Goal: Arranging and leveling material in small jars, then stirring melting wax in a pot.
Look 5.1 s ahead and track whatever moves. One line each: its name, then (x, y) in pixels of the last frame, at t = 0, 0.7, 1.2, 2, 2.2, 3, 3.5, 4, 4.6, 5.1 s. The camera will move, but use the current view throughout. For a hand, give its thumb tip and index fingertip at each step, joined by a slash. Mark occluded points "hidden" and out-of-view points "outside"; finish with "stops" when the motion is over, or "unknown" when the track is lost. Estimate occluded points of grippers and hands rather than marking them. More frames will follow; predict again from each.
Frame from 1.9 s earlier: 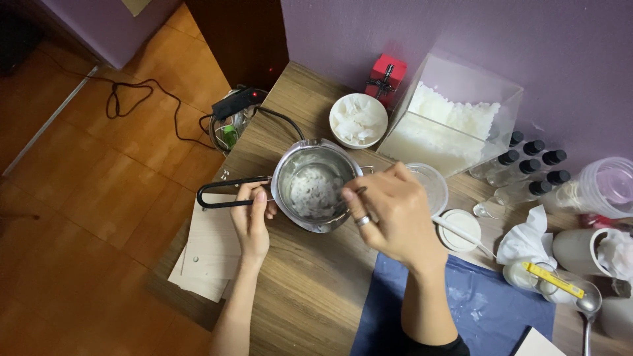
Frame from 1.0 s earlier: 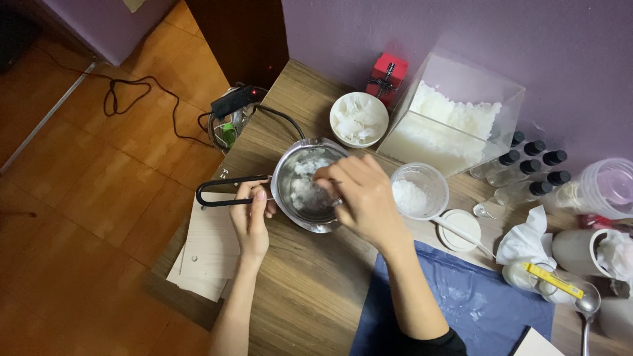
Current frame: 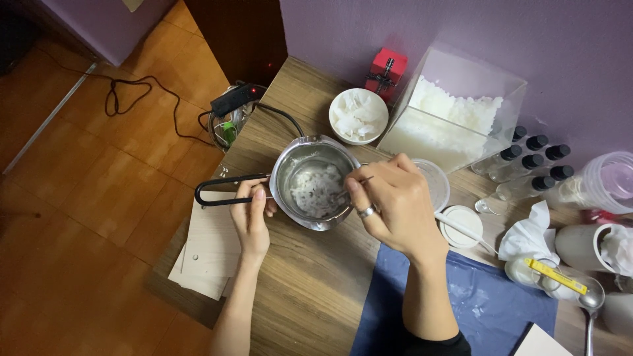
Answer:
thin metal stirring spatula: (351, 190) (328, 184) (341, 169) (341, 168) (340, 167) (358, 170) (339, 189) (335, 189) (348, 162) (361, 176)
right hand: (348, 180)/(352, 192) (327, 175)/(335, 192) (338, 162)/(341, 176) (338, 161)/(341, 176) (338, 160)/(338, 172) (356, 162)/(356, 170) (334, 182)/(334, 187) (334, 182)/(334, 191) (344, 158)/(342, 165) (358, 168)/(357, 178)

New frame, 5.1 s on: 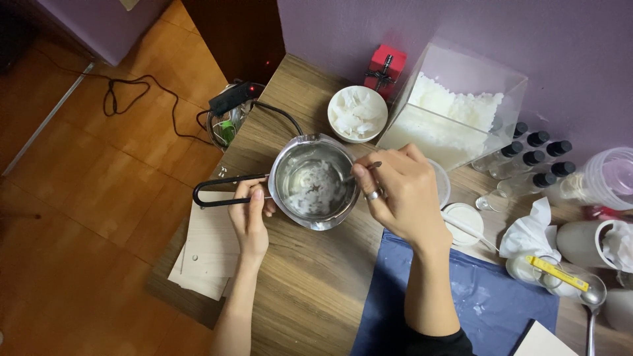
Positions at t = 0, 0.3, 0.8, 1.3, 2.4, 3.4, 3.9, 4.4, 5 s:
thin metal stirring spatula: (359, 173) (335, 192) (313, 187) (345, 165) (319, 181) (356, 176) (327, 190) (338, 168) (359, 179)
left hand: (257, 190)/(268, 182) (258, 190)/(269, 182) (256, 191)/(261, 170) (256, 190)/(263, 174) (255, 190)/(264, 179) (255, 192)/(265, 182) stops
right hand: (356, 165)/(356, 175) (332, 189)/(334, 194) (313, 185)/(309, 189) (341, 164)/(339, 169) (319, 180)/(315, 183) (349, 172)/(354, 179) (326, 187)/(324, 189) (335, 166)/(330, 170) (355, 173)/(355, 183)

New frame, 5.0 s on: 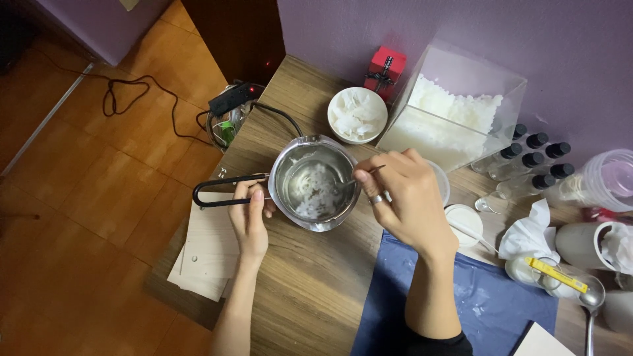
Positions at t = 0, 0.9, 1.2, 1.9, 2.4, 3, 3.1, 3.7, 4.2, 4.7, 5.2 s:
thin metal stirring spatula: (360, 177) (353, 151) (361, 150) (361, 151) (357, 149) (368, 151) (373, 149) (389, 160) (377, 159) (380, 161) (384, 161)
left hand: (257, 191)/(267, 184) (258, 190)/(268, 182) (257, 189)/(267, 182) (257, 190)/(267, 183) (258, 190)/(269, 181) (247, 190)/(267, 209) (243, 196)/(258, 225) (314, 167)/(316, 163) (313, 174)/(312, 171) stops
right hand: (357, 170)/(356, 180) (348, 147)/(349, 163) (358, 140)/(347, 153) (364, 139)/(353, 154) (358, 137)/(352, 153) (379, 138)/(361, 150) (383, 138)/(363, 148) (405, 148)/(383, 158) (405, 147)/(383, 157) (404, 150)/(382, 160) (410, 152)/(387, 162)

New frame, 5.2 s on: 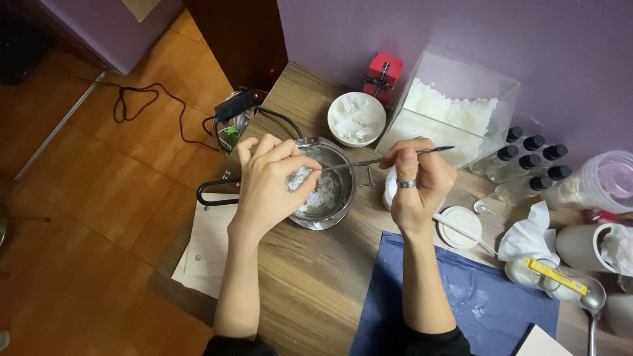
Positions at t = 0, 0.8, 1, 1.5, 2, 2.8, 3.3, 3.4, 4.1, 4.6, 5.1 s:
thin metal stirring spatula: (382, 159) (341, 167) (343, 160) (343, 165) (345, 159) (350, 156) (365, 154) (365, 153) (359, 151) hidden hidden
left hand: (316, 172)/(317, 171) (275, 180)/(259, 159) (272, 207)/(259, 159) (263, 207)/(265, 175) (263, 205)/(262, 167) (268, 204)/(259, 159) (266, 198)/(250, 151) (264, 199)/(250, 151) (258, 203)/(250, 149) (257, 202)/(252, 147) (264, 203)/(257, 155)
right hand: (406, 150)/(385, 160) (342, 155)/(342, 167) (340, 153)/(343, 166) (340, 156)/(336, 168) (344, 150)/(342, 157) (351, 149)/(346, 153) (365, 149)/(362, 154) (365, 148)/(364, 154) (357, 149)/(354, 149) (360, 153)/(355, 151) (351, 153)/(352, 146)

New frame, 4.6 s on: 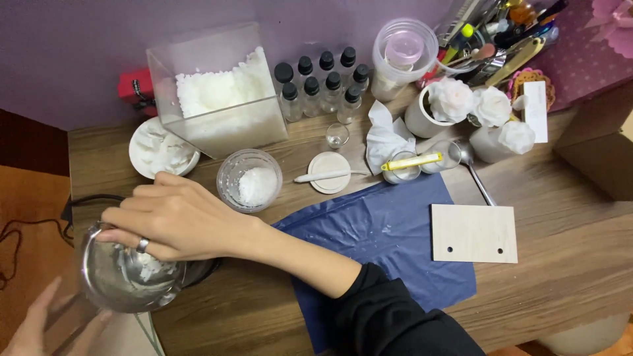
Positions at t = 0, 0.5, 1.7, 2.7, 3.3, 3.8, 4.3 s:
thin metal stirring spatula: hidden hidden (115, 244) (117, 245) (123, 262) (100, 291) (104, 258)
left hand: (114, 317)/(57, 276) (112, 320)/(65, 281) (102, 314)/(56, 285) (101, 320)/(66, 291) (100, 320)/(74, 293) (107, 322)/(74, 292) (105, 323)/(75, 291)
right hand: (106, 240)/(122, 227) (121, 231)/(123, 219) (103, 240)/(125, 237) (108, 240)/(123, 239) (105, 258)/(133, 256) (84, 299)/(112, 289) (94, 260)/(116, 258)

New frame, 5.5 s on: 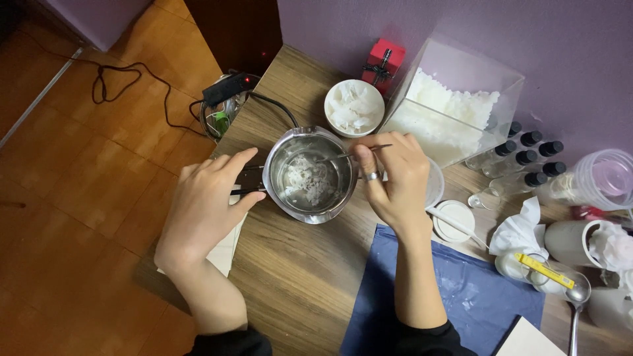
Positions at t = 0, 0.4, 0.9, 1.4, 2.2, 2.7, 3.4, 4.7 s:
thin metal stirring spatula: (356, 153) (356, 154) (349, 153) (352, 153) (332, 163) (326, 180) (345, 155) (366, 142)
right hand: (361, 146)/(355, 156) (362, 146)/(356, 157) (353, 145)/(351, 154) (355, 147)/(350, 153) (331, 163)/(328, 168) (326, 175)/(325, 179) (347, 152)/(343, 156) (370, 135)/(361, 151)

